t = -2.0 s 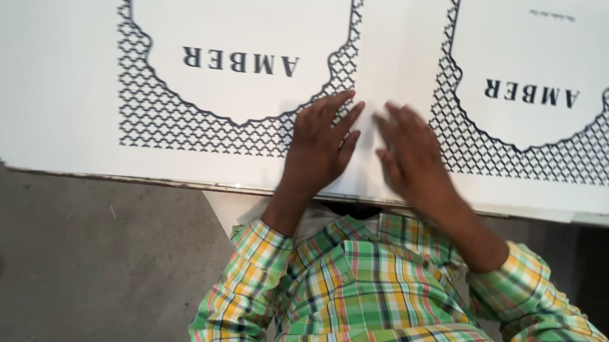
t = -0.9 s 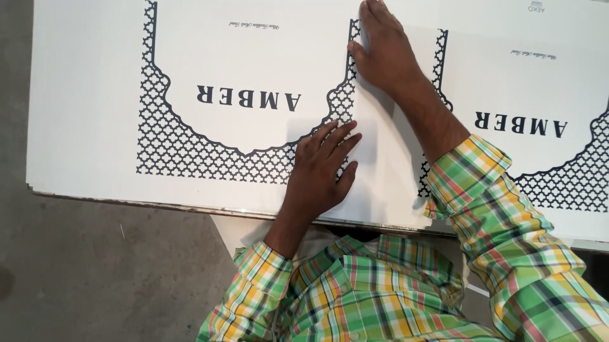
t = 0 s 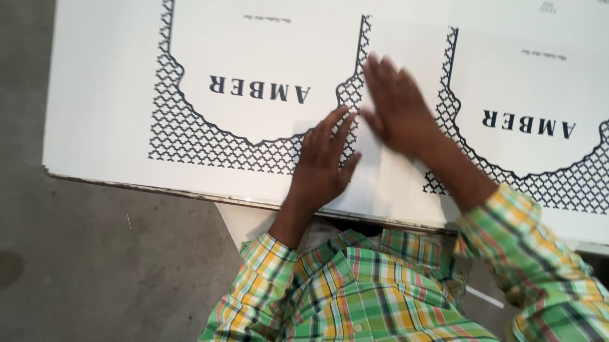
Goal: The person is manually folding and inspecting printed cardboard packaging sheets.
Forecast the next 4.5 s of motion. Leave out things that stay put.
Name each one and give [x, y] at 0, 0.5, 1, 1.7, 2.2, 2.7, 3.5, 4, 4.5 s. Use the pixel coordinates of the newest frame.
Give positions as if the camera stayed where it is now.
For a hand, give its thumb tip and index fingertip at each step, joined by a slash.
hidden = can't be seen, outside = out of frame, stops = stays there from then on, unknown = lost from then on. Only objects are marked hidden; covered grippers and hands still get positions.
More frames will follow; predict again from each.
white AMBER printed sheet: hidden hidden hidden hidden hidden hidden [285, 55] [278, 56] [269, 53]
left hand: [357, 155]/[351, 115] [343, 147]/[349, 124] [359, 197]/[346, 151] [344, 188]/[342, 163] [339, 190]/[344, 173] [338, 187]/[344, 169] [274, 139]/[252, 116] [266, 136]/[244, 115] [260, 136]/[237, 114]
right hand: [362, 113]/[369, 66] [350, 259]/[341, 218] [379, 189]/[383, 163] [375, 3]/outside unknown

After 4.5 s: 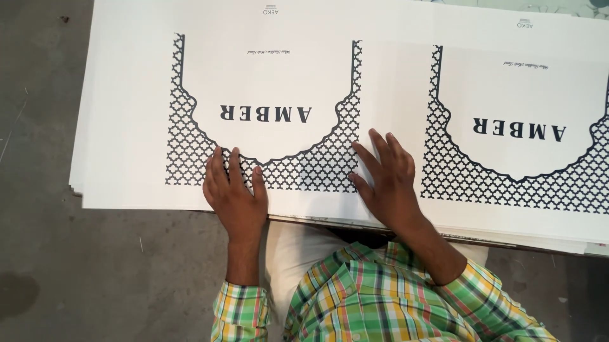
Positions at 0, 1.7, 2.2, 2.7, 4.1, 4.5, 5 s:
white AMBER printed sheet: [262, 96] [253, 105] stops
left hand: [257, 170]/[235, 151] [317, 155]/[316, 140] [322, 158]/[319, 142] [326, 164]/[322, 147] [361, 173]/[357, 140] stops

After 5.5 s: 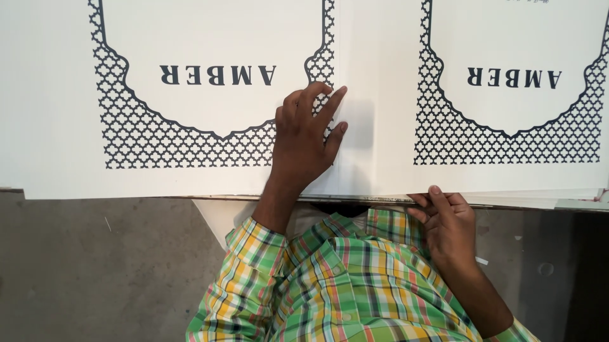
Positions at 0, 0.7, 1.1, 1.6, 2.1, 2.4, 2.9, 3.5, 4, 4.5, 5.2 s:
left hand: [342, 128]/[342, 91] [342, 132]/[341, 96] [343, 133]/[340, 96] [343, 132]/[341, 95] [343, 125]/[343, 84] [340, 126]/[340, 86] [340, 124]/[340, 85] [340, 126]/[339, 87] [339, 127]/[338, 88] [336, 126]/[335, 88] [302, 120]/[310, 99]
right hand: [436, 189]/[430, 192] [436, 193]/[432, 194] [436, 193]/[431, 193] [436, 194]/[430, 219] [348, 47]/outside [333, 21]/outside [330, 19]/outside outside outside outside [336, 149]/[344, 100]

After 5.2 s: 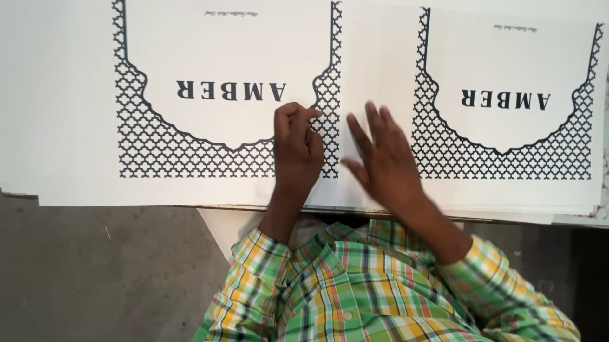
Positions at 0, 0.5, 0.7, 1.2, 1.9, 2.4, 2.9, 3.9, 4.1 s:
left hand: [310, 133]/[319, 114] [320, 166]/[324, 154] [319, 172]/[322, 158] [325, 188]/[327, 158] [341, 201]/[331, 159] [342, 203]/[332, 154] [339, 204]/[335, 161] [315, 189]/[322, 161] [313, 188]/[320, 159]
right hand: [342, 161]/[350, 114] [341, 201]/[358, 147] [340, 198]/[358, 148] [337, 194]/[358, 145] [337, 188]/[356, 142] [338, 37]/outside outside [334, 188]/[350, 138] [334, 205]/[348, 138]

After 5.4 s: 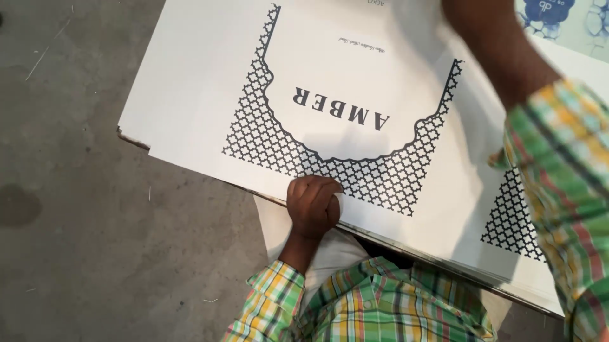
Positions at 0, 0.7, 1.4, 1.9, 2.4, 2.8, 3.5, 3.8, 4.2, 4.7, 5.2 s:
white AMBER printed sheet: hidden hidden hidden hidden [562, 99] outside outside [606, 199] [600, 201] [594, 201] [592, 200]
left hand: [330, 192]/[337, 189] [339, 157]/[325, 124] [333, 146]/[317, 116] [329, 139]/[315, 106] [328, 147]/[315, 120] [330, 154]/[317, 128] [422, 202]/[430, 164] [417, 205]/[427, 173] stops

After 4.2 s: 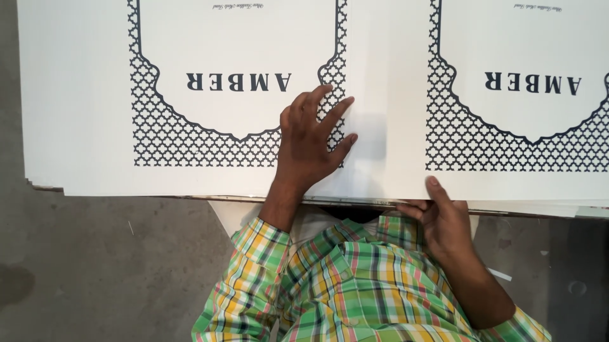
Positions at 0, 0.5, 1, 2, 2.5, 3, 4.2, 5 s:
white AMBER printed sheet: [529, 66] [525, 68] [523, 68] [511, 75] stops
left hand: [352, 138]/[349, 101] [351, 137]/[349, 101] [351, 137]/[348, 101] [353, 142]/[353, 107] [354, 140]/[352, 106] [351, 135]/[350, 100] [357, 149]/[349, 112] [356, 151]/[348, 114]
right hand: [432, 181]/[421, 181] [428, 189]/[414, 200] [426, 189]/[413, 200] [396, 141]/[399, 133] [349, 18]/outside unknown

